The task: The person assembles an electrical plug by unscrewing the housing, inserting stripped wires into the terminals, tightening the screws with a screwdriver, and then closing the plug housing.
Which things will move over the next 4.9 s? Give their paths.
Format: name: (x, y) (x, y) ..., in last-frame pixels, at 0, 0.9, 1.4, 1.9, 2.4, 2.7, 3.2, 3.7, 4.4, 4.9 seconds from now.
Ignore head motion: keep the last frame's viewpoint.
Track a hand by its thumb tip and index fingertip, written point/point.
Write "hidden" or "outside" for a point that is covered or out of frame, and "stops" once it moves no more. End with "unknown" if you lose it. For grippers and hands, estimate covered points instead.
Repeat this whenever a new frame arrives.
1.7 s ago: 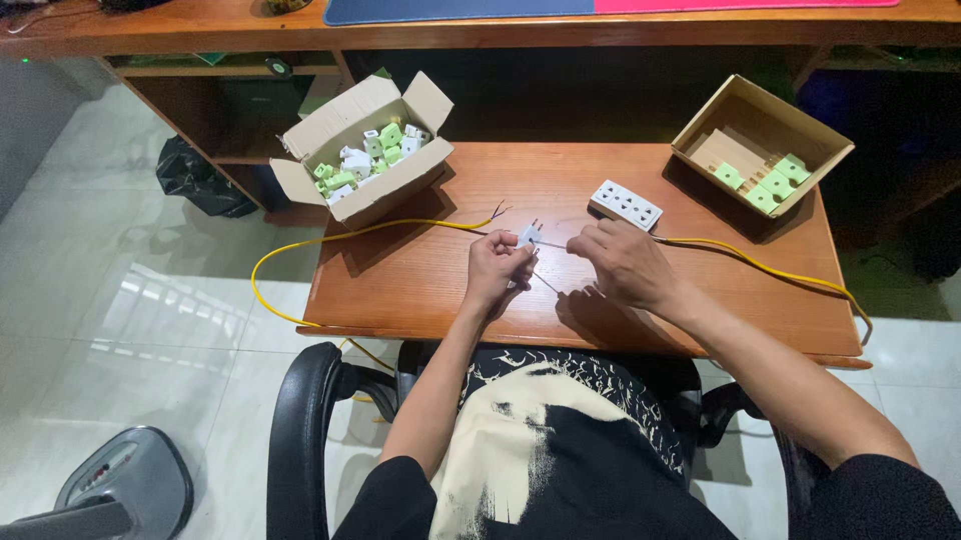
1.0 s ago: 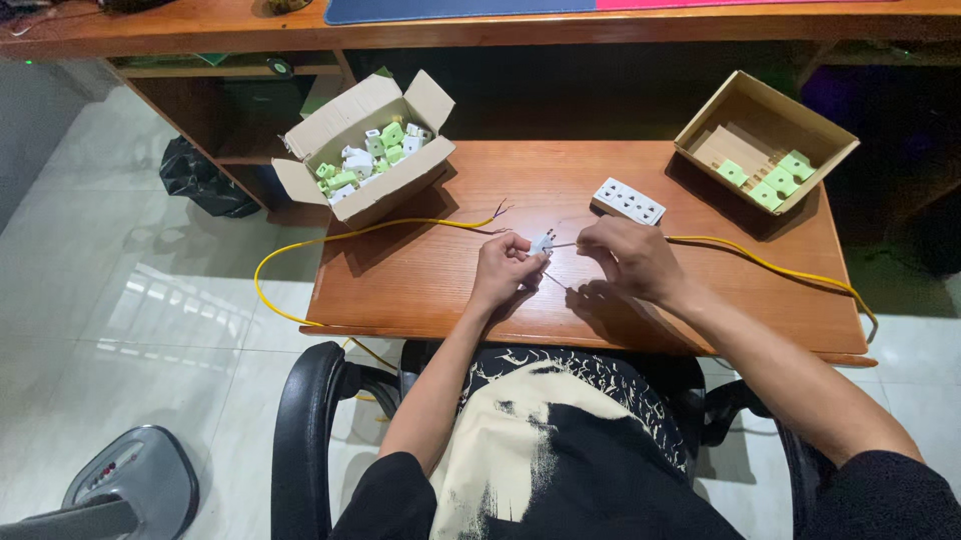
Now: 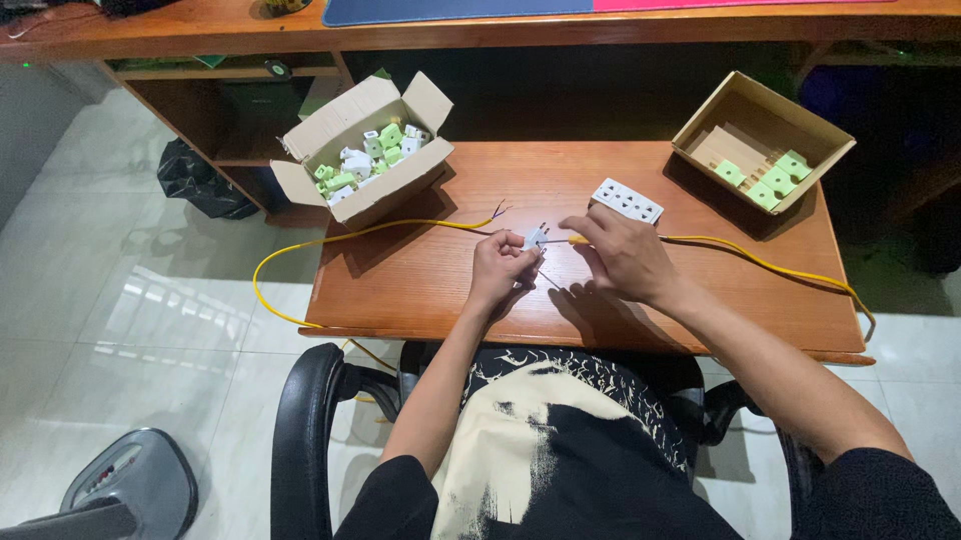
right hand: (573, 246)/(564, 223) (575, 243)/(561, 219) (563, 259)/(556, 218) (574, 240)/(562, 215) (577, 244)/(561, 217) (575, 242)/(561, 216) (568, 252)/(555, 221) (581, 246)/(557, 227) (578, 243)/(580, 236) (564, 250)/(562, 232)

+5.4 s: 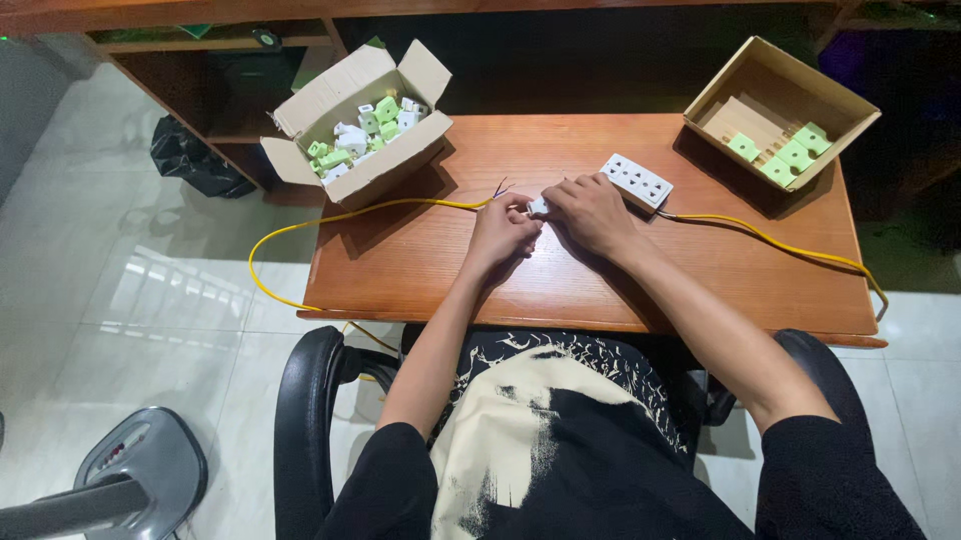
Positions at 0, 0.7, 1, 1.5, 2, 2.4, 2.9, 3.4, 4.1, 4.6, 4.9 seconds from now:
right hand: (543, 212)/(547, 198) (554, 205)/(547, 189) (545, 216)/(541, 195) (547, 219)/(543, 198) (564, 215)/(557, 183) (598, 215)/(599, 199) (601, 194)/(592, 193) (592, 181)/(583, 175) (591, 176)/(584, 162) (593, 215)/(596, 208) (549, 228)/(548, 213)

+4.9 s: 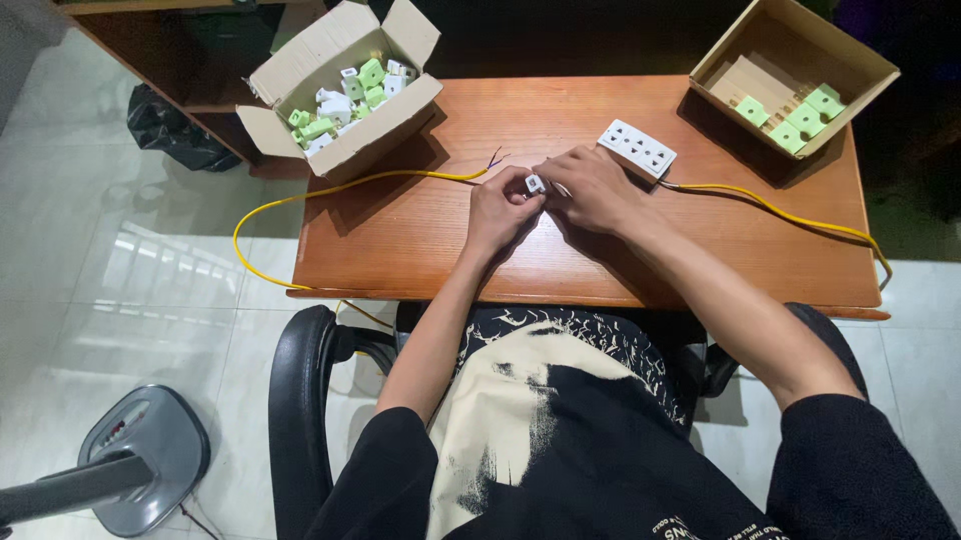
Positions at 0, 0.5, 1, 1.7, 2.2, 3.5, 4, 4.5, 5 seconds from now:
white plug housing base: (535, 185) (533, 191) (531, 196) (526, 201) (527, 211) stops
metal plug pin: hidden hidden hidden (546, 195) hidden (536, 182) (531, 181) (532, 184) (533, 190)
left hand: (540, 203)/(535, 179) (536, 208)/(531, 181) (534, 212)/(527, 186) (537, 213)/(528, 192) (535, 228)/(527, 213) (540, 194)/(534, 177) (535, 193)/(527, 178) (536, 194)/(528, 178) (542, 197)/(533, 182)
right hand: (546, 200)/(546, 185) (560, 181)/(553, 158) (561, 172)/(553, 156) (556, 163)/(549, 155) (546, 189)/(552, 193) (602, 200)/(596, 177) (604, 156)/(597, 167) (599, 160)/(590, 171) (600, 156)/(589, 162)

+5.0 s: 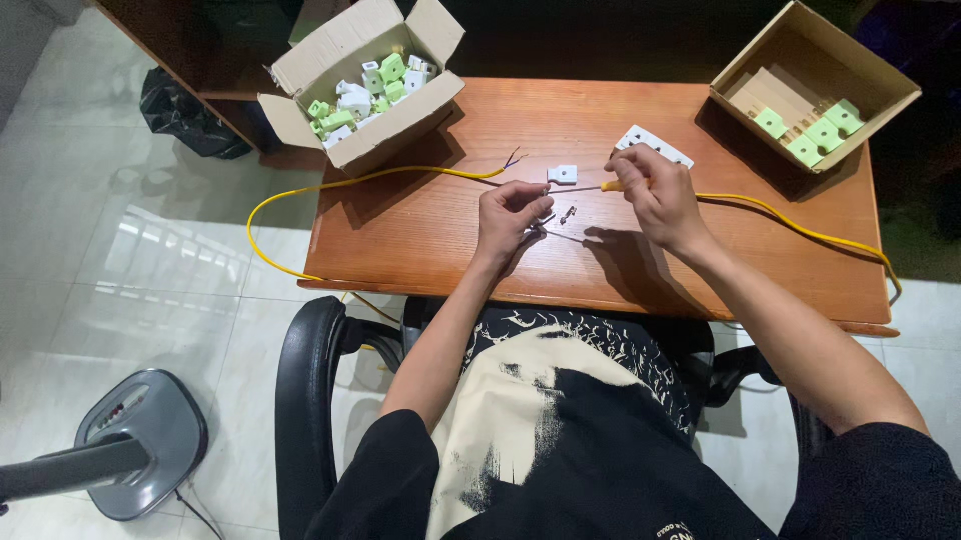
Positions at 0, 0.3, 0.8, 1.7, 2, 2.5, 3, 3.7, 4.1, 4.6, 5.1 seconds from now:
yellow-handled screwdriver: (608, 186) (605, 179) (608, 184) (612, 177) (612, 181) (613, 182) (614, 180) (618, 183) (617, 179) (654, 154) (652, 155)
metal plug pin: (548, 192) (547, 193) (547, 192) (551, 195) (551, 196) (552, 195) (552, 194) (557, 198) (555, 196) (569, 194) (584, 193)
left hand: (557, 200)/(548, 184) (555, 200)/(544, 185) (555, 200)/(545, 184) (560, 204)/(549, 187) (560, 202)/(549, 186) (561, 203)/(550, 187) (561, 202)/(550, 186) (566, 208)/(555, 188) (565, 204)/(555, 186) (575, 200)/(579, 204) (564, 219)/(552, 215)
right hand: (618, 161)/(607, 167) (602, 185)/(603, 160) (617, 165)/(602, 161) (622, 176)/(609, 142) (620, 175)/(606, 152) (621, 170)/(609, 164) (619, 163)/(607, 165) (615, 183)/(611, 155) (620, 158)/(610, 157) (665, 136)/(654, 139) (660, 136)/(649, 140)

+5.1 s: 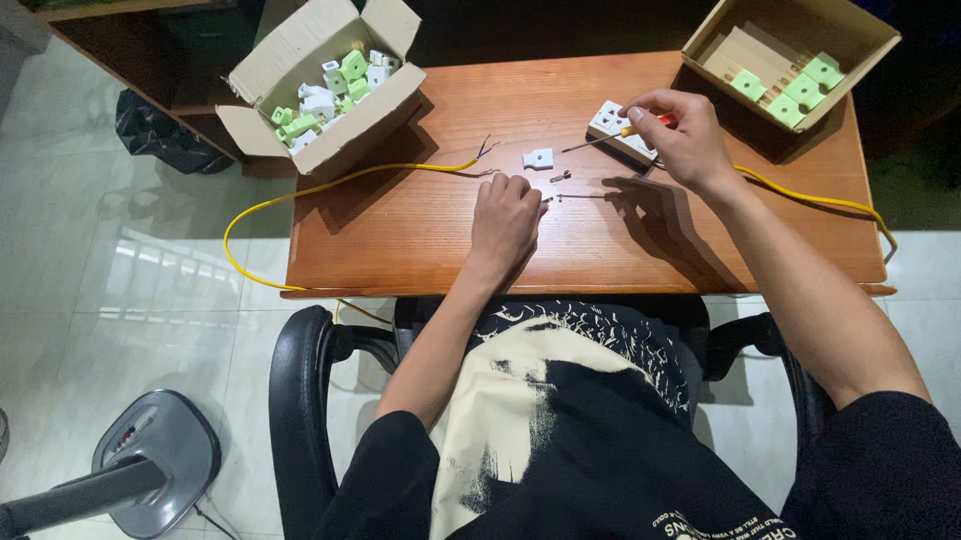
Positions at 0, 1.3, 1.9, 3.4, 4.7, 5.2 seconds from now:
yellow-handled screwdriver: (626, 132) (593, 159) (592, 163) (588, 165) (591, 168) (596, 169)
left hand: (545, 206)/(532, 203) (533, 183)/(539, 175) (534, 186)/(534, 176) (531, 182)/(531, 179) (544, 199)/(522, 169) (544, 200)/(524, 170)
right hand: (632, 111)/(622, 116) (591, 141)/(586, 147) (590, 143)/(586, 152) (588, 143)/(582, 153) (592, 138)/(583, 150) (593, 153)/(582, 135)

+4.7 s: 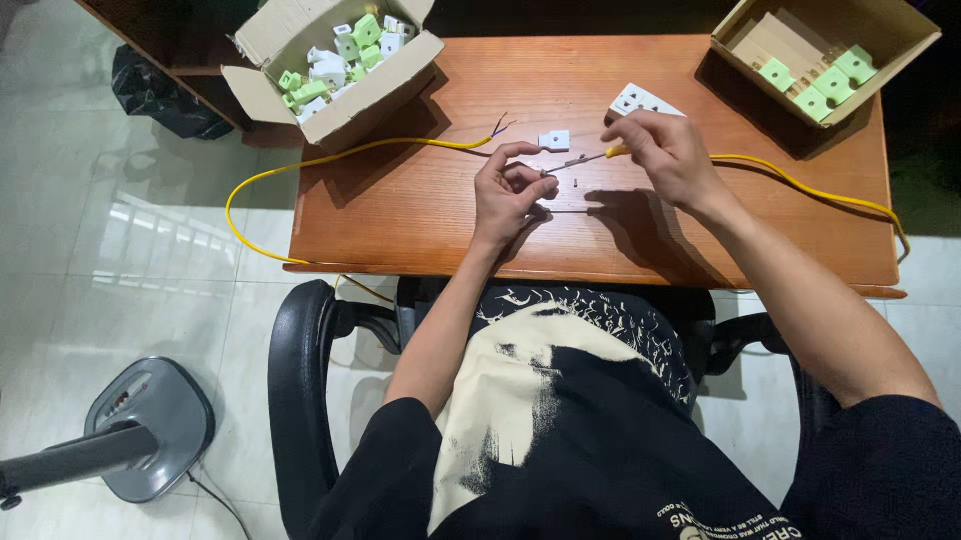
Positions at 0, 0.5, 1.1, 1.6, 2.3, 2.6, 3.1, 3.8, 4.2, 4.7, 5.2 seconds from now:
yellow-handled screwdriver: (611, 152) (616, 153) (613, 144) (615, 146) (612, 146) (630, 131) (617, 162) (594, 143) stops
metal plug pin: (544, 174) (546, 173) (545, 174) (546, 173) (545, 173) (544, 170) (547, 163) (568, 174) (568, 175) (576, 167) (575, 166)
yellow cable with stripped wires: (390, 141) (390, 141) (390, 141) (390, 141) (390, 141) (390, 141) (390, 141) (390, 141) (390, 141) (390, 141) (390, 166)
left hand: (559, 182)/(539, 149) (559, 182)/(541, 150) (559, 182)/(541, 150) (559, 182)/(541, 148) (559, 182)/(540, 147) (556, 180)/(545, 152) (557, 175)/(550, 159) (575, 187)/(566, 168) (583, 190)/(561, 148) (501, 140)/(500, 124) (526, 155)/(517, 135)
right hand: (615, 121)/(604, 132) (615, 136)/(604, 117) (630, 156)/(607, 117) (622, 119)/(606, 134) (616, 128)/(605, 130) (638, 108)/(628, 113) (620, 175)/(620, 152) (579, 178)/(569, 174) (581, 178)/(572, 174) (593, 166)/(585, 164) (591, 166)/(583, 165)

